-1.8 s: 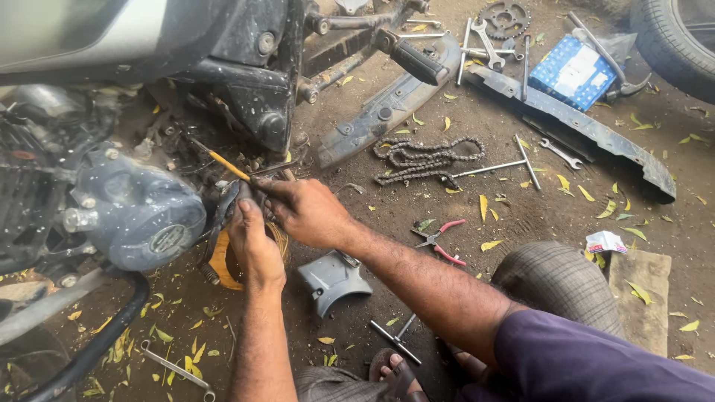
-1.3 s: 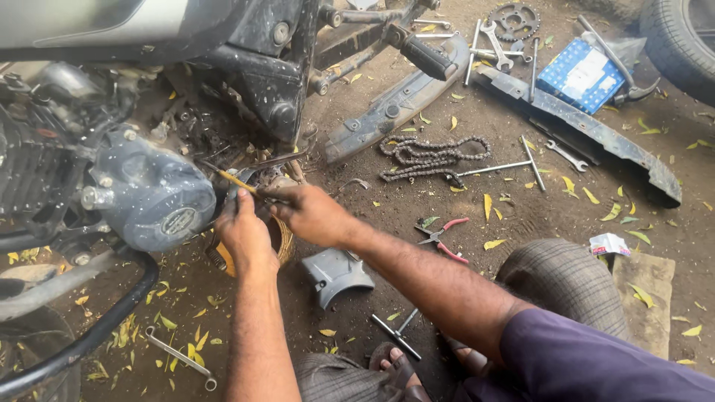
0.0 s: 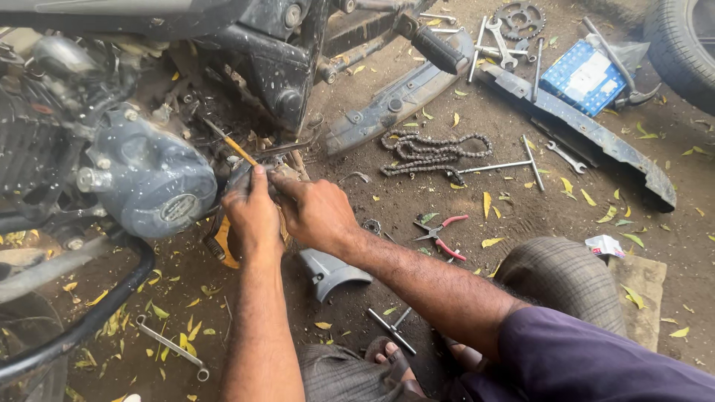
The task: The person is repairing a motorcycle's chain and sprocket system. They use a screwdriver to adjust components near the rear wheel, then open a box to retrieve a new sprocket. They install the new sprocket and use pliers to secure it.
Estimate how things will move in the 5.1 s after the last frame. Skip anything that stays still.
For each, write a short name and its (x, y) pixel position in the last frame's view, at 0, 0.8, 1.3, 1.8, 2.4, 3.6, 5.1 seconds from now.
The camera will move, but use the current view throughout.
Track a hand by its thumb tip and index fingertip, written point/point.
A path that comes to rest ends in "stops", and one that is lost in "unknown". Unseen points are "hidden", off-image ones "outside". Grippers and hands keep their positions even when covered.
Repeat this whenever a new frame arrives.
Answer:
yellow-shaft screwdriver with green handle: (252, 162) (260, 175) (254, 177) (276, 182) (271, 164) (277, 156) (252, 170)
left hand: (258, 169)/(272, 172) (265, 178)/(276, 182) (257, 171)/(261, 171) (265, 179)/(262, 173) (275, 176)/(258, 155) (280, 169)/(267, 147) (244, 176)/(255, 165)
right hand: (284, 200)/(272, 177) (287, 207)/(280, 190) (282, 204)/(288, 188) (288, 191)/(276, 174) (287, 182)/(276, 164) (295, 177)/(287, 159) (272, 194)/(260, 173)

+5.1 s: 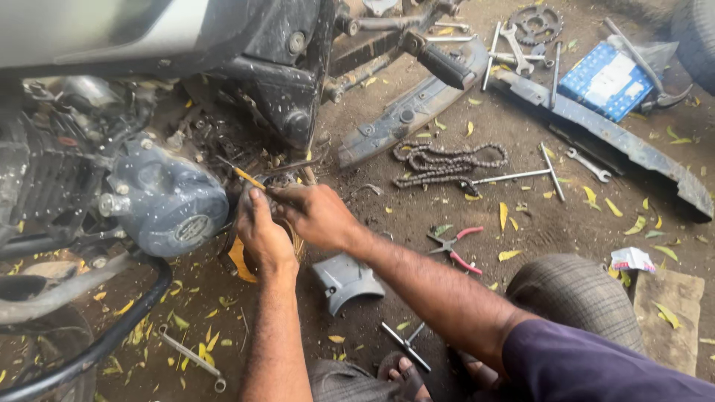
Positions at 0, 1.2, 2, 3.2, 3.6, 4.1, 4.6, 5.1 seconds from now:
yellow-shaft screwdriver with green handle: (261, 186) (255, 182) (276, 182) (275, 174) (279, 176) (278, 178) (293, 183) (291, 168)
left hand: (254, 191)/(266, 180) (245, 196)/(256, 177) (266, 191)/(271, 176) (269, 192)/(274, 170) (273, 184)/(289, 185) (262, 188)/(277, 168) (276, 181)/(288, 169) (265, 181)/(277, 156)
right hand: (281, 210)/(270, 189) (272, 207)/(261, 187) (290, 205)/(281, 188) (292, 200)/(286, 178) (294, 204)/(289, 183) (290, 207)/(284, 182) (301, 183)/(288, 177) (307, 167)/(298, 173)

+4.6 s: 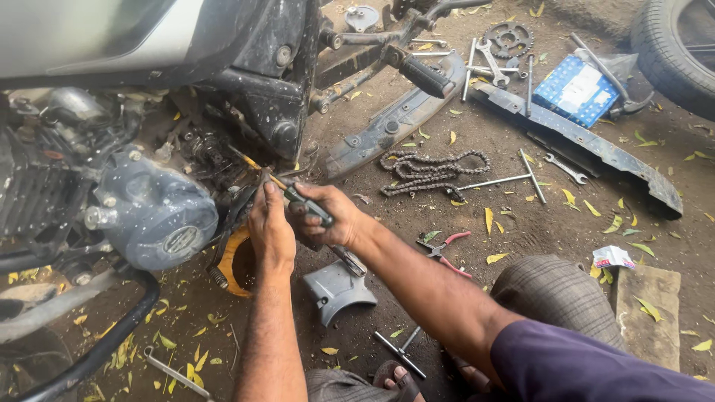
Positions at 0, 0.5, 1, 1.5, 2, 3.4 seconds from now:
yellow-shaft screwdriver with green handle: (284, 188) (281, 173) (280, 178) (260, 197) (265, 182) (358, 191)
left hand: (268, 184)/(278, 174) (257, 184)/(267, 161) (276, 196)/(289, 181) (260, 203)/(259, 189) (247, 197)/(267, 192) (263, 227)/(263, 225)
right hand: (292, 187)/(279, 181) (297, 172)/(289, 178) (292, 195)/(284, 177) (274, 212)/(263, 196) (280, 207)/(273, 190) (374, 214)/(374, 201)

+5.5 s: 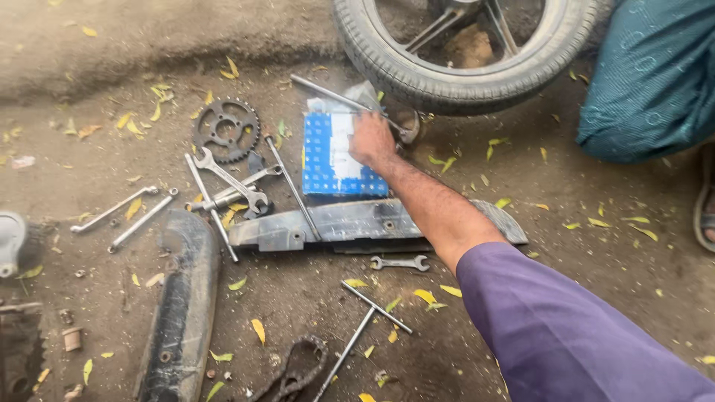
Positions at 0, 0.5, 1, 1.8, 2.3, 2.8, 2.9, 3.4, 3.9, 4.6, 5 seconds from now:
blue cardboard box: (344, 154) (367, 170) (351, 274) outside outside outside outside outside hidden hidden hidden
large translucent plastic parts bag: (360, 100) (361, 115) (383, 251) outside outside outside outside outside outside outside outside
right hand: (350, 140)/(359, 118) (353, 146)/(361, 131) (359, 279)/(337, 277) outside outside outside outside outside outside outside outside

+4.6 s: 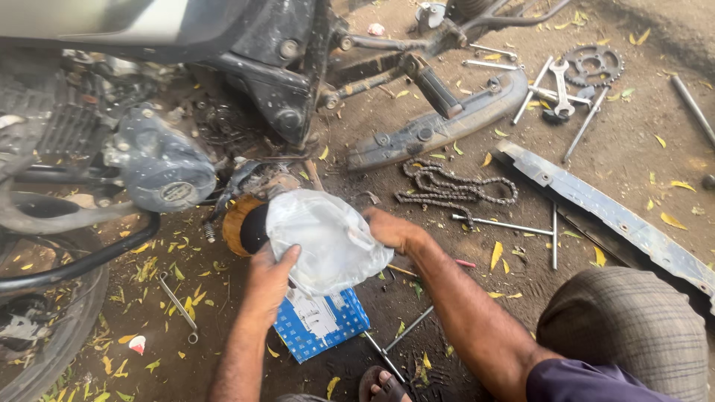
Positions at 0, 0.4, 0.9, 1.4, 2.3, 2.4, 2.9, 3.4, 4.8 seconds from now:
large translucent plastic parts bag: (324, 241) (326, 250) (337, 276) (428, 323) stops
small clear plastic pouch: hidden hidden (364, 199) (330, 219) (326, 293) (397, 343) stops
small new metal sprocket: hidden hidden (363, 201) (330, 220) (354, 217) (351, 215) (314, 227) (253, 261) hidden
left hand: (297, 248)/(297, 233) (297, 250)/(293, 237) (305, 291)/(306, 288) (330, 236)/(331, 227) (309, 285)/(301, 262) (314, 277)/(305, 256) (301, 236)/(301, 239) (258, 251)/(238, 232) (220, 261)/(215, 248)
right hand: (349, 237)/(355, 227) (338, 246)/(323, 243) (370, 192)/(363, 187) (335, 204)/(326, 199) (353, 197)/(346, 200) (351, 204)/(343, 197) (317, 217)/(304, 207) (256, 193)/(273, 164) (244, 141)/(249, 109)

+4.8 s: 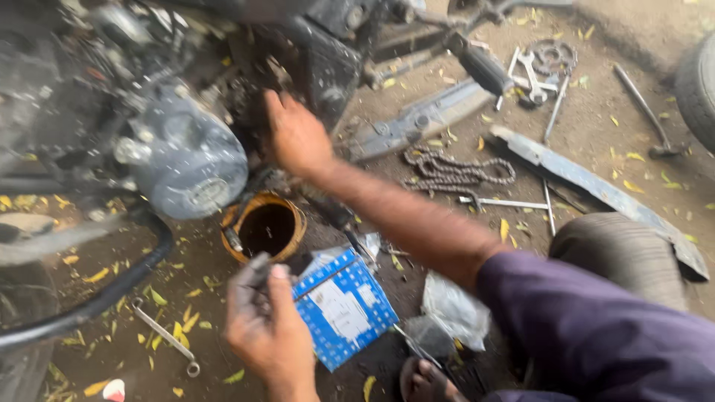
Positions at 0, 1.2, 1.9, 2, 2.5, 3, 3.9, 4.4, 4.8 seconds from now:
left hand: (277, 270)/(265, 257) (314, 317)/(289, 296) (313, 306)/(278, 281) (337, 313)/(296, 284) (347, 289)/(311, 263) (344, 299)/(308, 273) (334, 313)/(301, 288) (337, 311)/(305, 284) (341, 306)/(308, 280)
right hand: (258, 135)/(267, 97) (385, 237)/(382, 229) (368, 205)/(367, 198) (357, 186)/(353, 177) (338, 203)/(336, 202) (342, 222)/(335, 218) (334, 202)/(334, 200) (348, 209)/(340, 203) (343, 210)/(335, 206)

